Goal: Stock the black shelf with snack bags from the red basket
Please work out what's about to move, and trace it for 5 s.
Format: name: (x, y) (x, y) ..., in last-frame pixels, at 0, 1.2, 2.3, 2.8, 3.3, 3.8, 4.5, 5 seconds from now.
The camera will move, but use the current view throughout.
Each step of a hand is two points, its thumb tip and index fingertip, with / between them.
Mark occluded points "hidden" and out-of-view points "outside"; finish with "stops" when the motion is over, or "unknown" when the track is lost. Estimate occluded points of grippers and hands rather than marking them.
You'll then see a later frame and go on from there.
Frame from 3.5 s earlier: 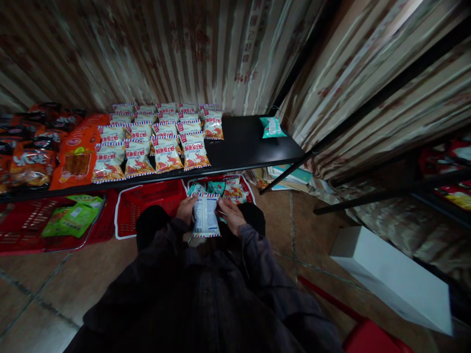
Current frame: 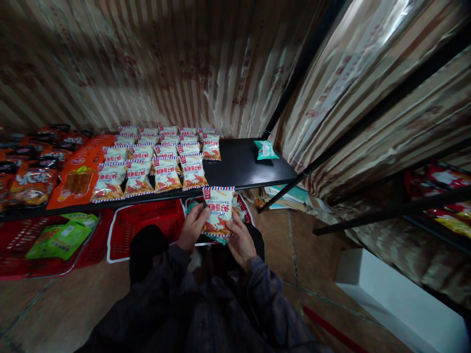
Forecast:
white and orange snack bag with striped edges: (218, 211) (220, 206) (224, 206) (222, 205) (218, 197) (223, 193) (230, 173) (222, 157)
left hand: (210, 210)/(209, 205) (215, 201)/(212, 199) (220, 206)/(217, 201) (218, 204)/(214, 204) (213, 193)/(208, 197) (219, 187)/(214, 192) (224, 188)/(218, 175) (223, 178)/(215, 165)
right hand: (226, 223)/(228, 207) (228, 214)/(225, 206) (233, 196)/(230, 197) (232, 194)/(228, 196) (230, 200)/(226, 196) (234, 202)/(231, 198) (237, 182)/(238, 178) (229, 165)/(231, 162)

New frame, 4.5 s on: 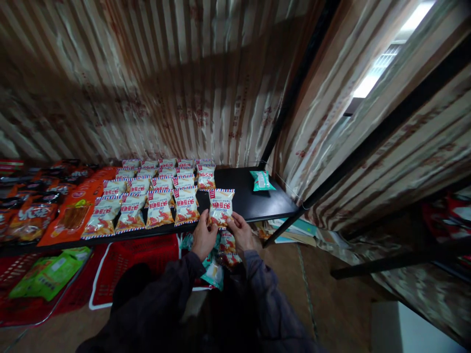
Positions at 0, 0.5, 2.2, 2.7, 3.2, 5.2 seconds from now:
white and orange snack bag with striped edges: (221, 208) (214, 189) (208, 186) stops
left hand: (215, 224)/(209, 210) (216, 212)/(208, 198) stops
right hand: (227, 219)/(230, 213) (221, 199)/(224, 195) unknown

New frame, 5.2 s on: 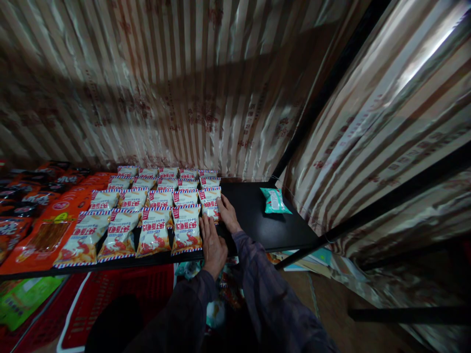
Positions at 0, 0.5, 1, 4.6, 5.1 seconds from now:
white and orange snack bag with striped edges: hidden hidden hidden (207, 272) (202, 285)
white and orange snack bag with striped edges: hidden hidden hidden (238, 285) (228, 283)
left hand: (218, 240)/(211, 217) (217, 239)/(211, 217) (217, 240)/(211, 217) (206, 285)/(205, 292) unknown

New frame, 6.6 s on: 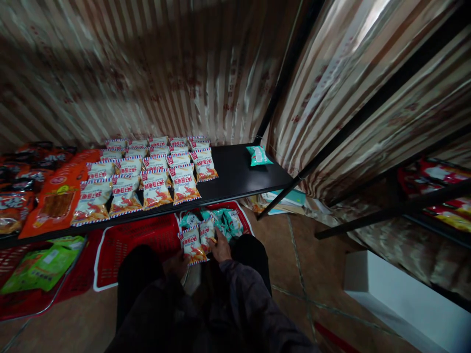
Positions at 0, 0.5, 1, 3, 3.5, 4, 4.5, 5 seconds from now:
white and orange snack bag with striped edges: (198, 243) (196, 245) (201, 240) (199, 240) (200, 238) (201, 242) (202, 246) (204, 229)
right hand: (210, 241)/(213, 228) (210, 242)/(208, 235) (207, 240)/(209, 230) (203, 238)/(209, 225) (202, 241)/(208, 226) (212, 227)/(210, 229) (209, 227)/(211, 232) (211, 253)/(211, 253)

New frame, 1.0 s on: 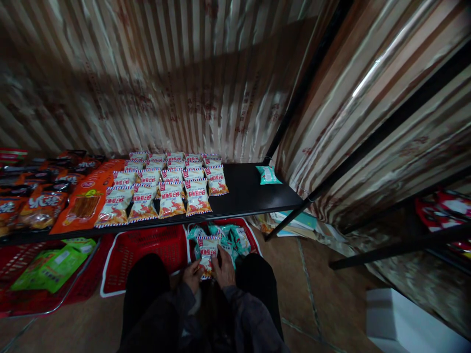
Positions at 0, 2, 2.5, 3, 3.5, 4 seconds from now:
white and orange snack bag with striped edges: (208, 255) (207, 255) (208, 253) (210, 257) (211, 261) (214, 244)
left hand: (207, 266)/(205, 261) (202, 246)/(202, 247) (206, 244)/(202, 238) (210, 248)/(205, 239) (205, 237)/(203, 240) (201, 223)/(202, 227)
right hand: (215, 257)/(217, 246) (211, 253)/(217, 241) (211, 256)/(216, 241) (222, 242)/(219, 244) (220, 242)/(221, 247) (220, 269)/(220, 269)

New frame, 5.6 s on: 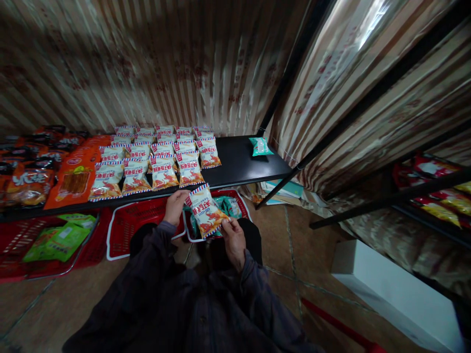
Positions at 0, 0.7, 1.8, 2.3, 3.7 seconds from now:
white and orange snack bag with striped edges: (205, 211) (201, 214) (207, 214) (206, 214) (202, 230)
left hand: (190, 194)/(191, 194) (192, 193)/(191, 194) (195, 197)/(192, 195) (193, 194)/(196, 198) (203, 206)/(202, 207)
right hand: (223, 220)/(226, 224) (219, 224)/(224, 229) (221, 224)/(223, 224) (218, 234)/(214, 233) (217, 207)/(218, 210)

